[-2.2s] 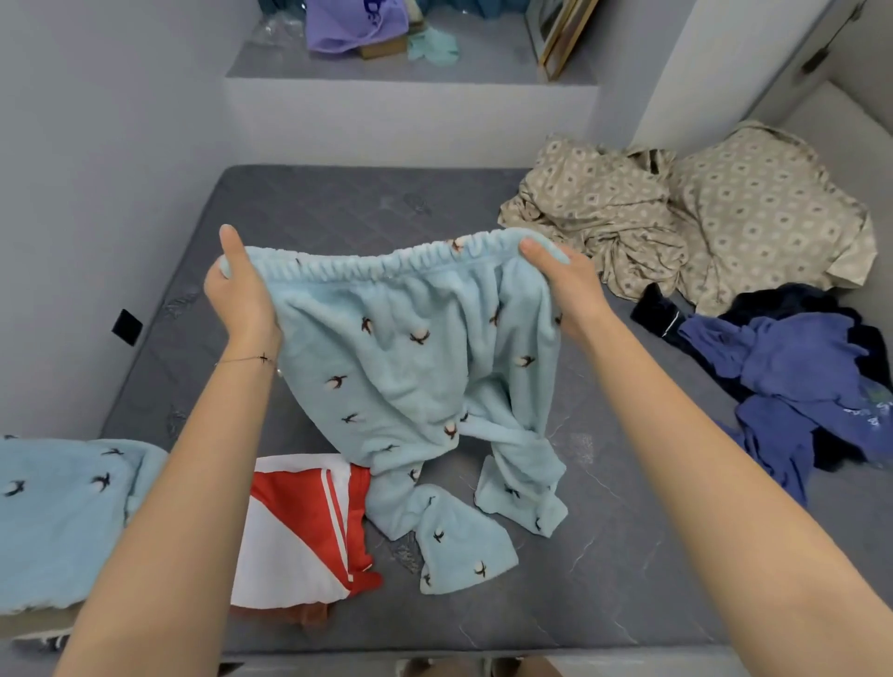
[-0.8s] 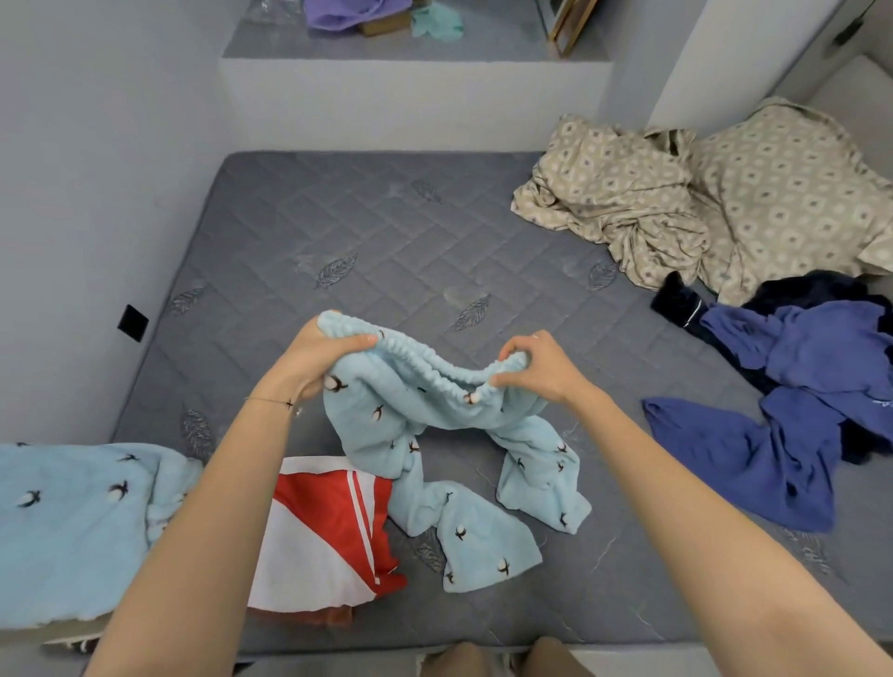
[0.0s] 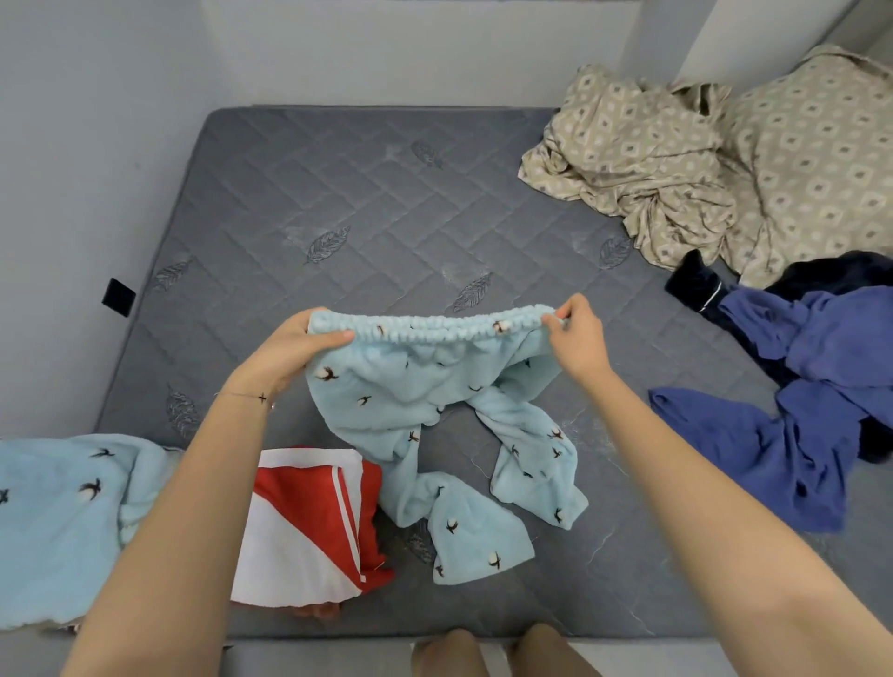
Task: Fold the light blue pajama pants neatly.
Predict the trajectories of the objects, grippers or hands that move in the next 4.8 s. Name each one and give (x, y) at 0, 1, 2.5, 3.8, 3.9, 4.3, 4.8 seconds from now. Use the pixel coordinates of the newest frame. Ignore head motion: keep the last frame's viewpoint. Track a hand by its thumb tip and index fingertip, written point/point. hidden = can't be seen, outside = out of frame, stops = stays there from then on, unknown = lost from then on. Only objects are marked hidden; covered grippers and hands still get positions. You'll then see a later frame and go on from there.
light blue pajama pants: (435, 394) (444, 370) (441, 392) (470, 435) (473, 437) (471, 442) (459, 420)
left hand: (355, 334)/(351, 333) (386, 280)/(391, 283) (389, 305)/(376, 307) (476, 374)/(475, 326) (491, 373)/(480, 353) (477, 343)/(463, 340) (419, 307)/(433, 309)
right hand: (551, 316)/(560, 321) (506, 334)/(511, 341) (470, 340)/(487, 351) (474, 366)/(485, 339) (480, 360)/(499, 335) (474, 391)/(484, 376) (496, 345)/(473, 330)

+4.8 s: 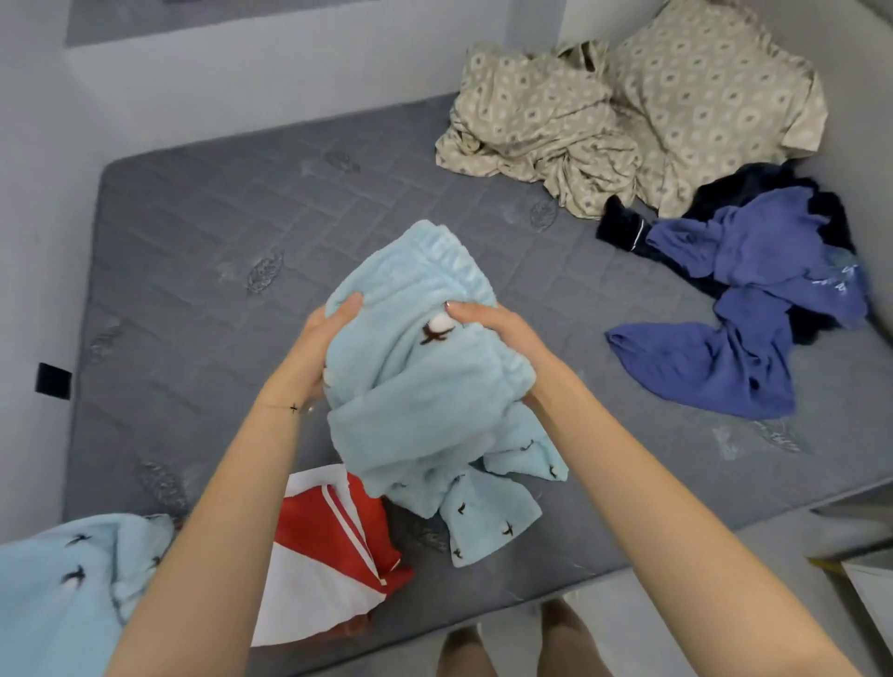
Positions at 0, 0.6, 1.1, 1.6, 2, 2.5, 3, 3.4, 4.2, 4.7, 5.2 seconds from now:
light blue pajama pants: (430, 391) (562, 379) (620, 375) (590, 390) (567, 403) (573, 386) (574, 399) (585, 413) (563, 417) (541, 417) (527, 421)
left hand: (365, 297)/(379, 296) (536, 306)/(542, 310) (634, 315)/(625, 307) (564, 388)/(553, 374) (465, 396)/(438, 399) (486, 349)/(477, 367) (500, 428)/(501, 439) (499, 431)/(484, 432) (457, 382)/(456, 385) (431, 390)/(426, 397) (391, 412)/(385, 414)
right hand: (444, 309)/(419, 302) (622, 294)/(610, 301) (704, 337)/(712, 317) (692, 364)/(708, 335) (566, 379)/(566, 357) (507, 383)/(506, 377) (536, 435)/(533, 436) (531, 410)/(531, 387) (537, 378)/(533, 376) (477, 380)/(476, 370) (461, 355)/(465, 364)

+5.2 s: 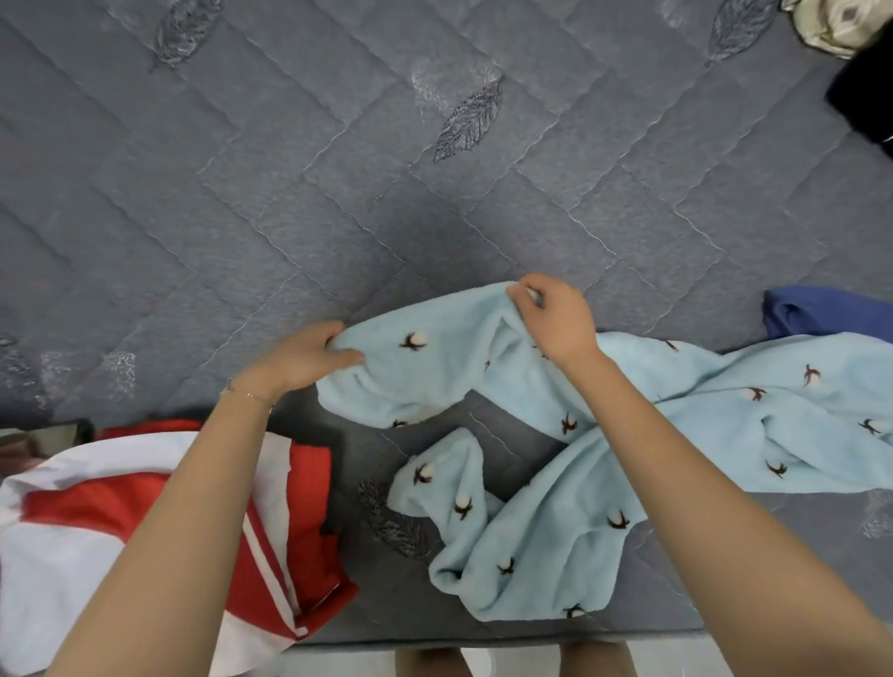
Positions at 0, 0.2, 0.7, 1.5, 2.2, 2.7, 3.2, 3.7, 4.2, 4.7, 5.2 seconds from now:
light blue pajama pants: (600, 447) (581, 452) (554, 387) (573, 386) (602, 392) (610, 394) (610, 382) (627, 371) (616, 378) (642, 389) (626, 389)
left hand: (364, 358)/(353, 358) (343, 329)/(330, 341) (287, 309)/(279, 269) (328, 294)/(327, 260) (503, 297)/(497, 252) (611, 373)/(614, 363) (700, 389)/(686, 396) (696, 299)/(709, 316) (691, 367)/(690, 373) (683, 311)/(685, 315) (615, 378)/(615, 371)
right hand: (512, 286)/(513, 304) (451, 314)/(459, 309) (426, 304)/(438, 273) (475, 306)/(473, 281) (616, 289)/(607, 287) (642, 386)/(668, 320) (742, 353)/(732, 342) (743, 368)/(757, 361) (724, 375)/(731, 356) (762, 321)/(753, 310) (660, 380)/(668, 369)

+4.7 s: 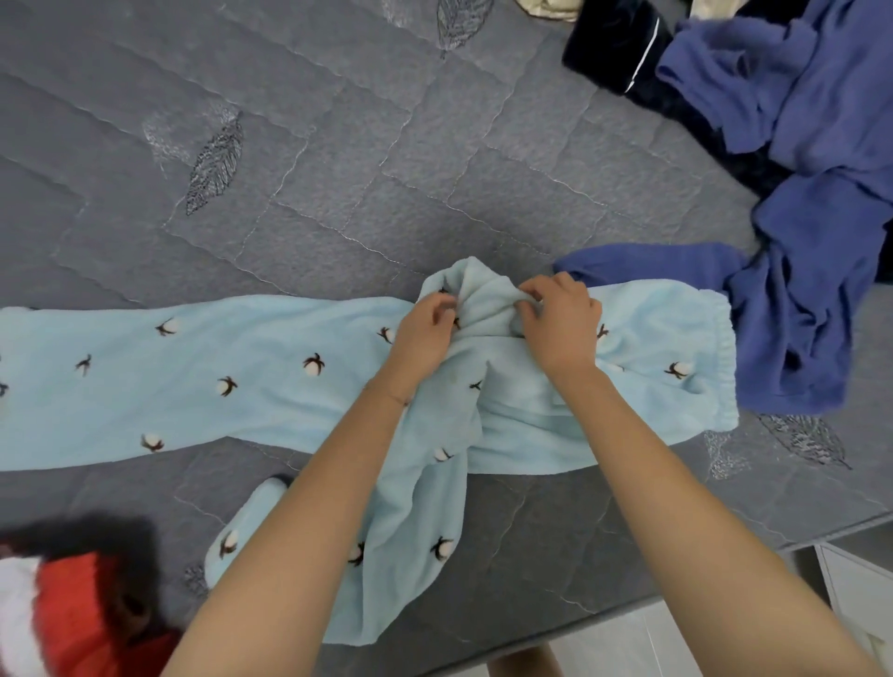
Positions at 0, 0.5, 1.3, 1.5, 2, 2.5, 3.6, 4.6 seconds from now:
light blue pajama pants: (433, 398) (398, 406) (385, 388) (382, 406) (286, 438) (272, 401) (293, 372) (373, 376)
left hand: (447, 309)/(458, 311) (386, 397)/(374, 392) (301, 548)/(285, 506) (265, 550)/(251, 549) outside outside (104, 392)/(70, 340) (512, 402)/(487, 336)
right hand: (528, 299)/(524, 290) (433, 387)/(442, 373) (356, 441)/(335, 399) (378, 452)/(366, 439) (312, 395)/(316, 390) (277, 355)/(284, 325) (202, 379)/(217, 321) (559, 368)/(589, 299)

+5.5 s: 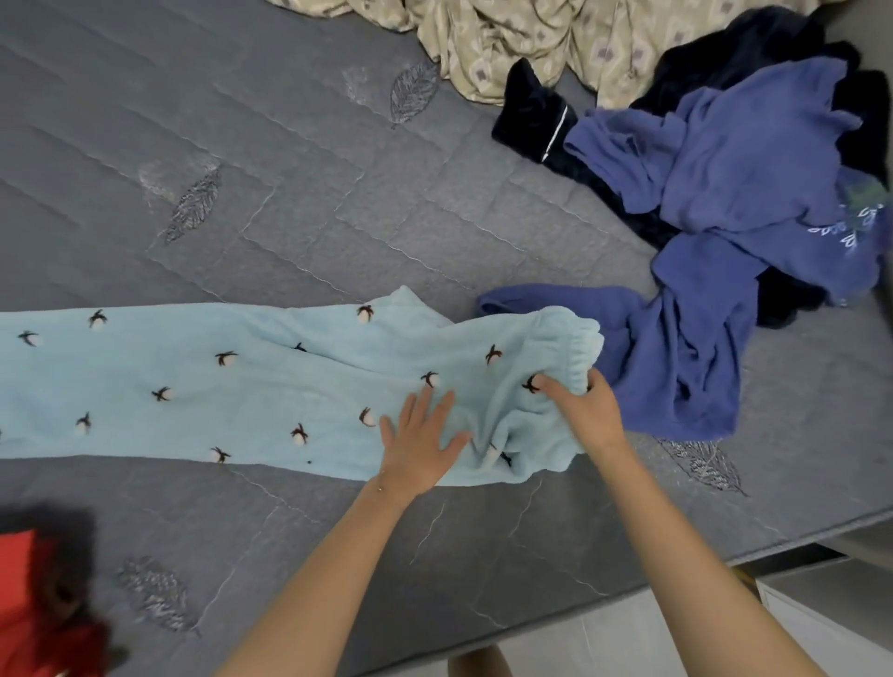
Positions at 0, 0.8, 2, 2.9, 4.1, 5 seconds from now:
light blue pajama pants: (307, 391) (115, 396) (102, 391) (5, 393) outside (105, 409)
left hand: (463, 430)/(451, 387) (2, 384)/(6, 370) (1, 402)/(10, 366) outside/(28, 355) outside (52, 397)/(54, 354)
right hand: (535, 376)/(553, 372) (8, 416)/(39, 378) (164, 394)/(203, 339) (11, 343)/(56, 316) (2, 334)/(93, 270) (134, 426)/(181, 401)

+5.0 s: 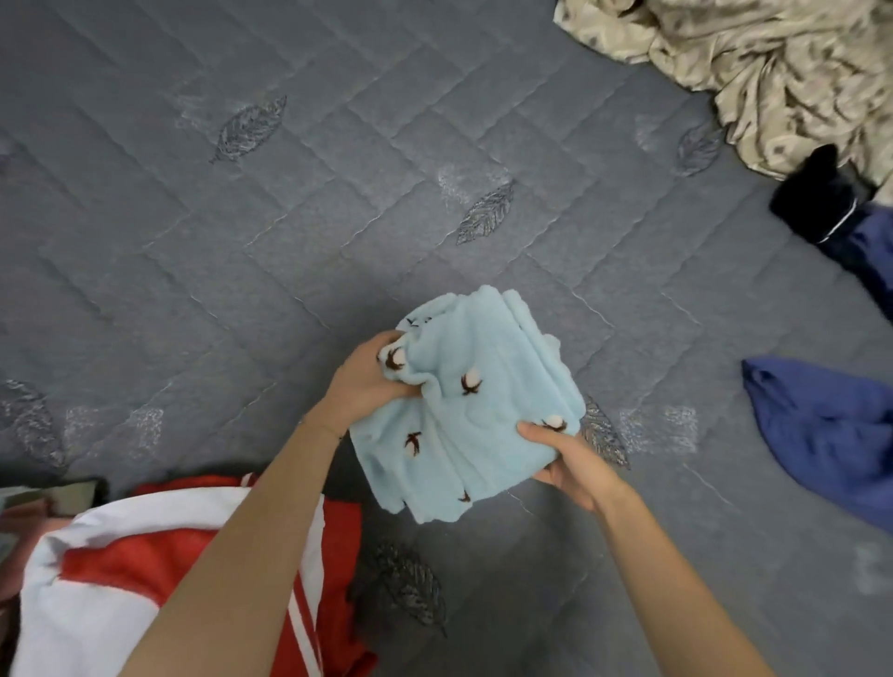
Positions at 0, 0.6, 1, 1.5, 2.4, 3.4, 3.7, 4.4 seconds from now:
light blue pajama pants: (467, 405) (469, 420) (460, 419) (463, 420) (306, 576) outside outside outside
left hand: (441, 386)/(418, 340) (429, 426)/(379, 429) (342, 401)/(354, 422) (405, 411)/(394, 405) (166, 572)/(181, 502) outside outside outside/(61, 638)
right hand: (514, 431)/(511, 408) (529, 404)/(553, 393) (559, 373)/(569, 408) (510, 408)/(514, 388) (387, 533)/(395, 477) (172, 663)/(231, 599) outside/(255, 620) outside

